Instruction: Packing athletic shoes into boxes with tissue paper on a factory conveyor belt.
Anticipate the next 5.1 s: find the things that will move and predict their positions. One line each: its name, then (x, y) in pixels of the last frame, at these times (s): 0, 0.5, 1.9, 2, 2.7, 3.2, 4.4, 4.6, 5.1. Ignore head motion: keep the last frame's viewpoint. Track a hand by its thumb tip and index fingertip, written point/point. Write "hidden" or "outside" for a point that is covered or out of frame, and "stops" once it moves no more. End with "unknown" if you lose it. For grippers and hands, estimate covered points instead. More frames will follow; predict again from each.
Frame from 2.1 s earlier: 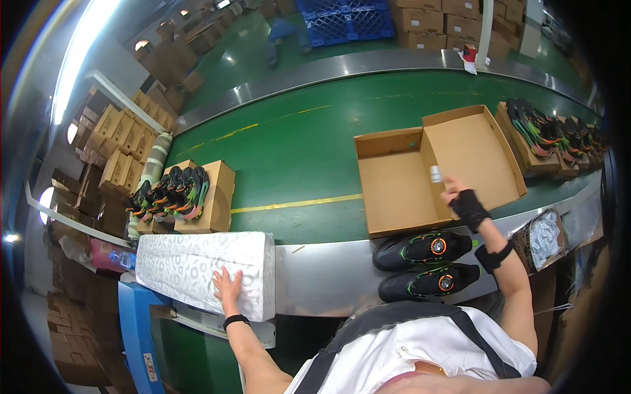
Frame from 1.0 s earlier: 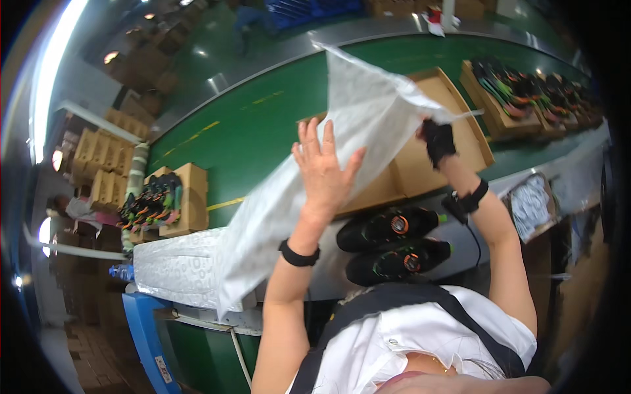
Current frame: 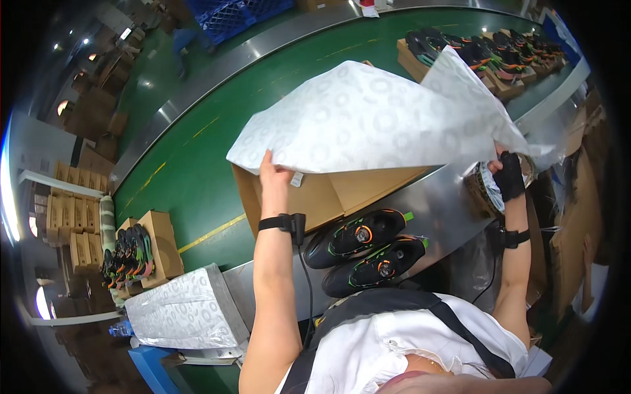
brown cardboard shoe box: (320, 189) (320, 189) (320, 189) (320, 189) (320, 189) (320, 189) (295, 147) (286, 147) (289, 161)
patterned white tissue sheet: (375, 123) (340, 135) (294, 130) (298, 124) (305, 148) (305, 148) (305, 148) (305, 148) hidden
black athletic shoe with orange and green trim: (355, 237) (355, 237) (301, 202) (304, 201) hidden hidden hidden hidden hidden
black athletic shoe with orange and green trim: (375, 267) (375, 267) (375, 267) (375, 267) (360, 234) (336, 244) (282, 166) (301, 167) hidden
left hand: (264, 146)/(275, 145) (236, 219)/(234, 217) (284, 187)/(288, 184) (294, 182)/(291, 174) (363, 251)/(349, 225) (330, 262)/(309, 240) (260, 167)/(271, 175) (287, 163)/(291, 175) (282, 200)/(291, 205)
right hand: (492, 155)/(487, 144) (450, 151)/(452, 144) (302, 201)/(290, 186) (309, 182)/(302, 163) (395, 196)/(397, 194) (375, 192)/(373, 196) (350, 190)/(351, 183) (356, 188)/(361, 175) (359, 192)/(339, 184)

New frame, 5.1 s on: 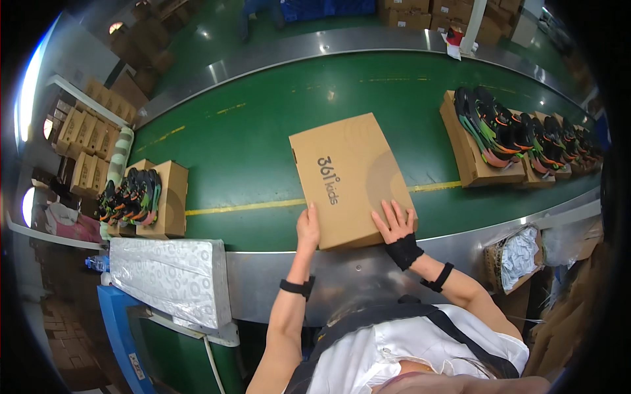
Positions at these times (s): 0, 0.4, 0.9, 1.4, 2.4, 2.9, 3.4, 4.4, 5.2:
brown cardboard shoe box: (351, 181) (352, 190) (226, 246) (163, 344) hidden hidden hidden hidden hidden
brown cardboard shoe box: (478, 153) (478, 153) (478, 153) (478, 153) (478, 153) (478, 153) (478, 153) (418, 175) (398, 181)
black athletic shoe with orange and green trim: (479, 129) (479, 129) (479, 129) (479, 129) (465, 131) (439, 197) (343, 261) stops
black athletic shoe with orange and green trim: (500, 124) (500, 124) (500, 124) (500, 124) (490, 124) (481, 209) (345, 302) (338, 299) (338, 299)
left hand: (315, 206)/(320, 213) (307, 206)/(321, 203) (189, 296)/(202, 276) (165, 361)/(174, 346) (315, 273)/(290, 260) (303, 263)/(283, 253) (370, 259)/(368, 240) (345, 229)/(332, 224) (192, 252)/(187, 249)
right hand: (391, 227)/(377, 213) (387, 227)/(375, 214) (390, 242)/(382, 218) (390, 266)/(386, 240) (481, 140)/(487, 134) (473, 204)/(478, 200) (361, 280)/(365, 278) (492, 252)/(498, 245) (423, 194)/(427, 189)

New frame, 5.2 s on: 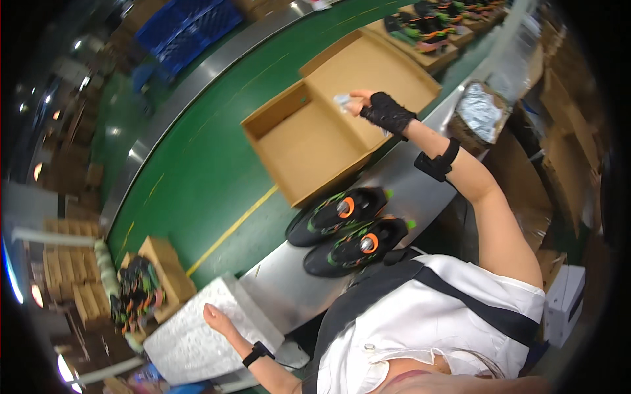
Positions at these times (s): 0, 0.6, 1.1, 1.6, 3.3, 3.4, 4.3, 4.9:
black athletic shoe with orange and green trim: (335, 216) (335, 216) (335, 216) (335, 216) (287, 163) (283, 164) hidden hidden
black athletic shoe with orange and green trim: (357, 247) (357, 247) (357, 247) (357, 247) (357, 247) (357, 247) (338, 216) (305, 211)
small white desiccant packet: (342, 100) (285, 169) (285, 169) (285, 169) hidden hidden hidden hidden
patterned white tissue sheet: (202, 335) (198, 338) (229, 186) (317, 92) (316, 115) (317, 115) (289, 128) (289, 128)
left hand: (212, 305)/(207, 306) (196, 344)/(202, 347) (198, 175)/(210, 179) (283, 180)/(265, 173) (242, 201)/(237, 199) (247, 198)/(241, 197) (347, 226)/(327, 198) (305, 226)/(290, 210)
right hand: (351, 111)/(354, 107) (312, 192)/(308, 185) (285, 218)/(271, 189) (417, 71)/(414, 67) (302, 146)/(303, 154) (298, 154)/(300, 161) (384, 171)/(383, 168) (390, 154)/(387, 156)

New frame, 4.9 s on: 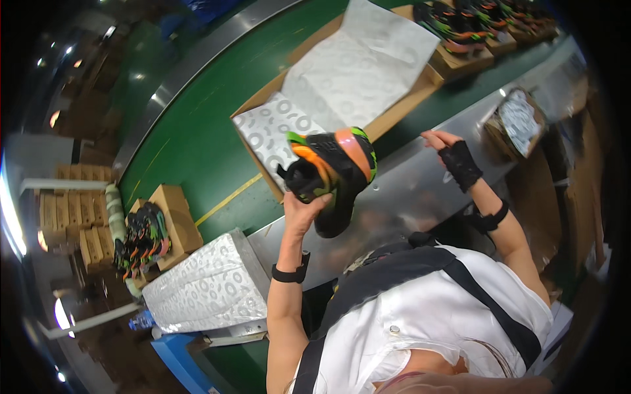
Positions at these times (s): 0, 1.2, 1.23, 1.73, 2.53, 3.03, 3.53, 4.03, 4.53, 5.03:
brown cardboard shoe box: (330, 113) (270, 128) (273, 130) (270, 134) (210, 334) hidden hidden hidden hidden hidden
small white desiccant packet: hidden hidden hidden hidden (393, 206) (368, 205) (339, 205) (340, 219) (359, 152) (374, 158)
pair of black athletic shoes: (454, 28) (454, 28) (454, 28) (454, 28) (454, 28) (454, 28) (454, 28) (437, 35) (392, 194) (394, 202)
brown cardboard shoe box: (458, 57) (458, 57) (458, 57) (458, 57) (458, 57) (458, 57) (458, 57) (458, 57) (458, 57) (456, 42)
left hand: (329, 195)/(316, 175) (238, 176)/(251, 173) (247, 176)/(258, 177) (268, 180)/(275, 181) (236, 347)/(232, 343) (307, 206)/(340, 202) (331, 195)/(345, 202) (330, 215)/(342, 219) (361, 148)/(364, 154) (372, 151)/(374, 159)
right hand: (430, 140)/(425, 141) (347, 158)/(327, 141) (345, 161)/(323, 147) (343, 159)/(323, 150) (377, 191)/(375, 194) (344, 183)/(341, 183) (438, 74)/(443, 71) (439, 35)/(444, 32) (395, 184)/(406, 176) (401, 82)/(400, 77)

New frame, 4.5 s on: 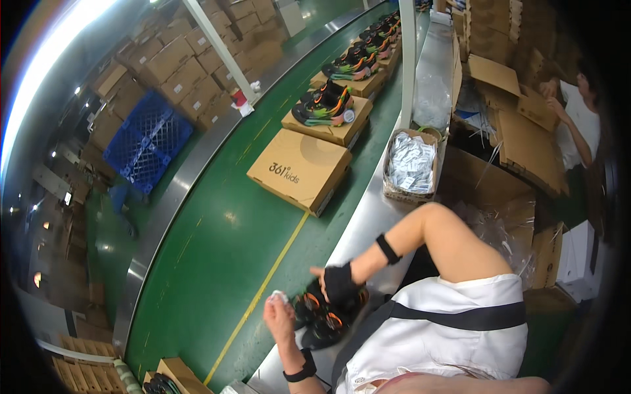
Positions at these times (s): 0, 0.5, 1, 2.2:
small white desiccant packet: (278, 297) (300, 291) (271, 271) hidden
brown cardboard shoe box: (299, 170) (303, 165) (267, 228) (273, 252)
left hand: (277, 295)/(283, 296) (295, 286)/(301, 291) (272, 273)/(260, 262) outside
right hand: (328, 300)/(334, 288) (299, 209)/(297, 204) (291, 241)/(277, 226) (290, 291)/(278, 280)

